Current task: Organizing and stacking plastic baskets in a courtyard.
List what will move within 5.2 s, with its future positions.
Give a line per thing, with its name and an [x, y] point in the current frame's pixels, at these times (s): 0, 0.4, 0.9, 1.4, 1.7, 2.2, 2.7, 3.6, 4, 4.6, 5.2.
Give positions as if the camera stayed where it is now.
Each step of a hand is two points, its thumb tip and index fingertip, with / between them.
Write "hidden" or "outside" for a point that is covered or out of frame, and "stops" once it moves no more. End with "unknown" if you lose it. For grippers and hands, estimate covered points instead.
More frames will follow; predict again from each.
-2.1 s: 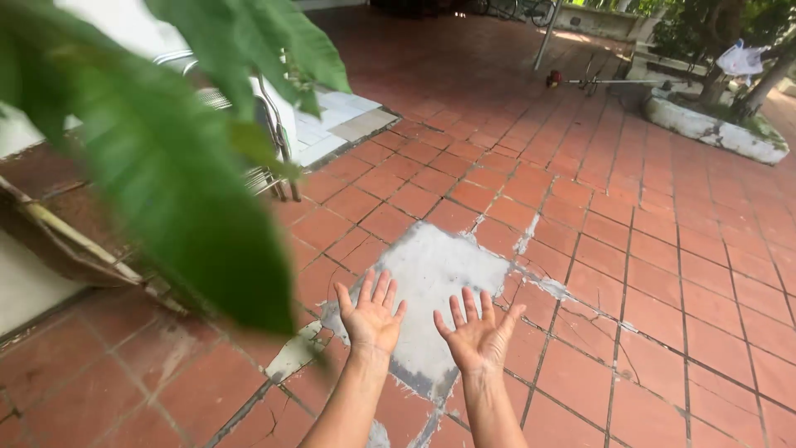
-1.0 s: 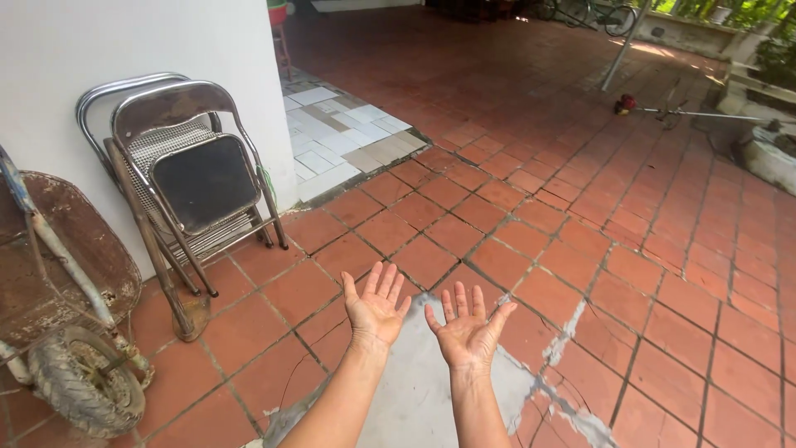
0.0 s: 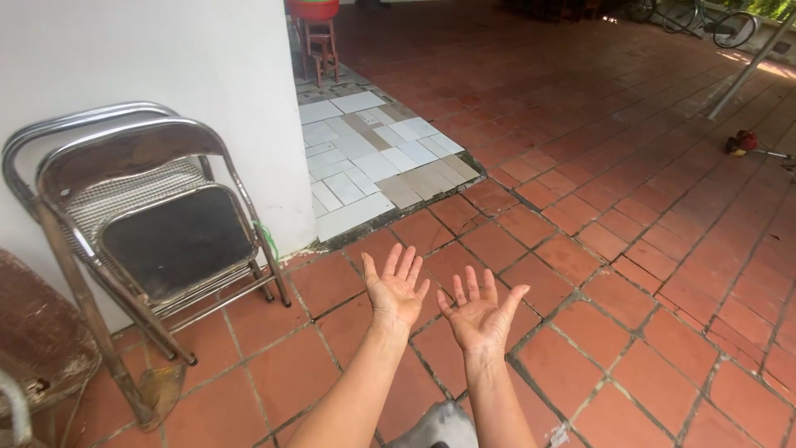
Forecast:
left hand: [363, 255]/[401, 242] [402, 194]/[429, 189] [387, 143]/[410, 137] [373, 102]/[392, 99] [371, 86]/[387, 85] [379, 59]/[390, 60] [361, 40]/[371, 39] [345, 8]/[353, 10] [345, 1]/[352, 3] outside outside
right hand: [531, 287]/[487, 270] [547, 217]/[508, 213] [531, 153]/[498, 155] [496, 104]/[472, 113] [483, 89]/[459, 99] [473, 60]/[450, 72] [439, 36]/[419, 47] [404, 12]/[392, 22] [400, 2]/[390, 11] outside/[372, 1] outside

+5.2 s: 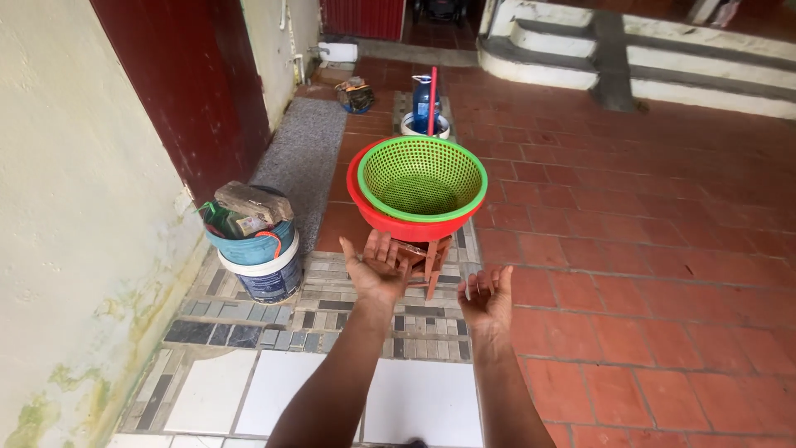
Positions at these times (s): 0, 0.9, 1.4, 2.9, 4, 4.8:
green plastic colander basket: [422, 179] [422, 179] [422, 198] [434, 156] [382, 159] [342, 179]
left hand: [339, 242]/[378, 231] [352, 204]/[369, 206] [352, 202]/[369, 201] [362, 177]/[352, 173] [315, 187]/[301, 174] [281, 228]/[261, 215]
right hand: [513, 268]/[494, 275] [499, 218]/[497, 225] [480, 230]/[484, 236] [496, 165]/[500, 158] [450, 156]/[442, 151] [416, 168]/[406, 166]

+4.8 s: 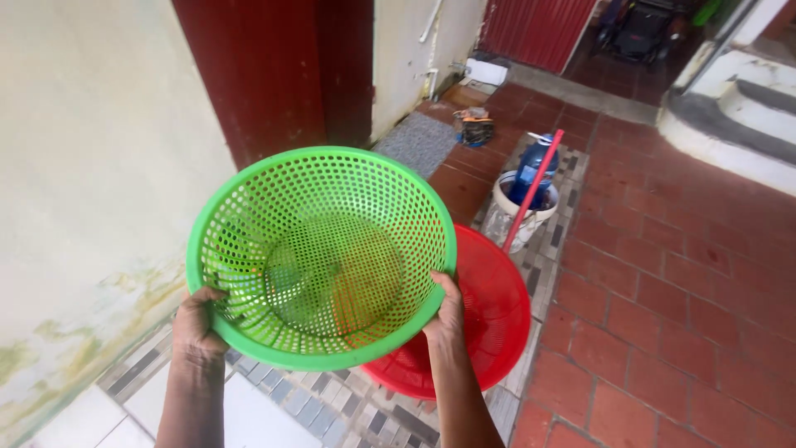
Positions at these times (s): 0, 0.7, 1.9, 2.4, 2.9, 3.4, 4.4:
green plastic colander basket: [323, 258] [45, 377] outside outside hidden hidden hidden
left hand: [221, 294]/[217, 267] outside outside unknown
right hand: [433, 272]/[427, 261] [229, 309]/[224, 293] outside outside outside outside unknown

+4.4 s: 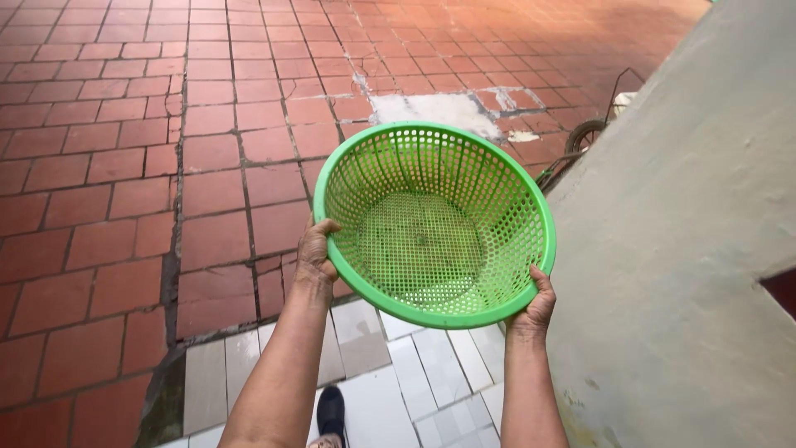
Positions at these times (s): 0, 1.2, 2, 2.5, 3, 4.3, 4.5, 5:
green plastic colander basket: [433, 225] [446, 134] [460, 87] [461, 75] [494, 48] [518, 11] [529, 10] outside
left hand: [338, 227]/[331, 201] [384, 126]/[382, 112] [405, 81]/[405, 73] [412, 74]/[410, 66] [451, 35]/[451, 25] outside outside outside
right hand: [536, 267]/[529, 252] [520, 171]/[511, 167] [523, 115]/[515, 116] [516, 106]/[511, 104] [542, 78]/[539, 81] [554, 39]/[557, 39] [562, 36]/[564, 37] [571, 19]/[572, 21]

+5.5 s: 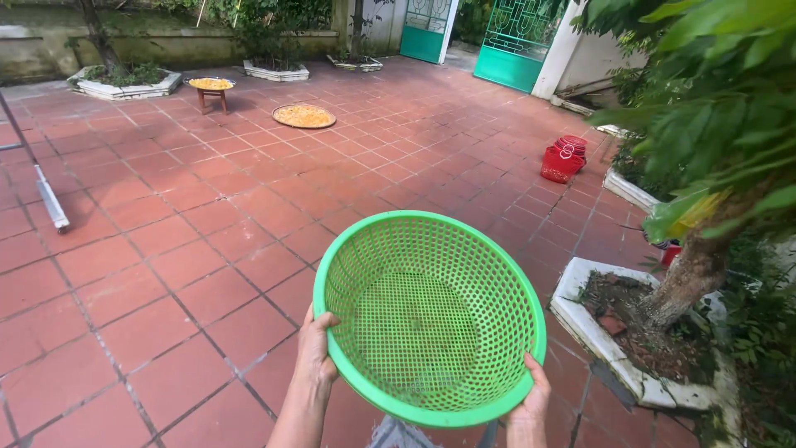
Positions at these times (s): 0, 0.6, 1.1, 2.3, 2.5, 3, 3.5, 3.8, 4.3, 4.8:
green plastic colander basket: [428, 319] [439, 263] [439, 214] [469, 168] [470, 163] [474, 144] [488, 134] [493, 130] [499, 125] [502, 119]
left hand: [339, 320]/[333, 290] [370, 249]/[364, 229] [381, 203]/[376, 189] [430, 153]/[430, 146] [432, 148]/[432, 141] [441, 128]/[441, 123] [456, 123]/[456, 119] [466, 118]/[466, 114] [473, 114]/[473, 111] [478, 107]/[479, 104]
right hand: [526, 355]/[517, 341] [515, 299]/[514, 289] [506, 242]/[506, 238] [517, 197]/[515, 196] [516, 189]/[515, 189] [513, 170]/[512, 170] [520, 161]/[523, 163] [527, 151]/[526, 153] [530, 144]/[529, 146] [529, 137]/[528, 139]

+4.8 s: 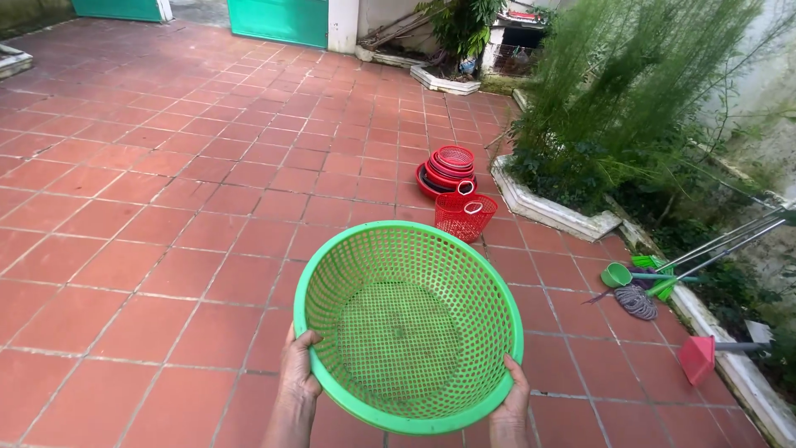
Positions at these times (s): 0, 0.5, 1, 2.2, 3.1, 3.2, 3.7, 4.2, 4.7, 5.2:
green plastic colander basket: [408, 326] [415, 269] [419, 207] [411, 144] [407, 143] [406, 144] [400, 144] [411, 158] [407, 174] [402, 183]
left hand: [320, 336]/[314, 307] [346, 275]/[337, 254] [358, 207]/[353, 194] [367, 143]/[366, 139] [369, 141]/[368, 140] [369, 143]/[368, 143] [365, 143]/[361, 143] [374, 154]/[370, 155] [378, 166]/[372, 169] [376, 182]/[368, 184]
right hand: [509, 355]/[497, 344] [498, 295]/[490, 289] [492, 232]/[486, 229] [452, 163]/[459, 160] [442, 163]/[452, 162] [441, 162]/[451, 162] [437, 159]/[442, 159] [446, 168]/[444, 171] [437, 185]/[440, 190] [424, 187]/[430, 195]

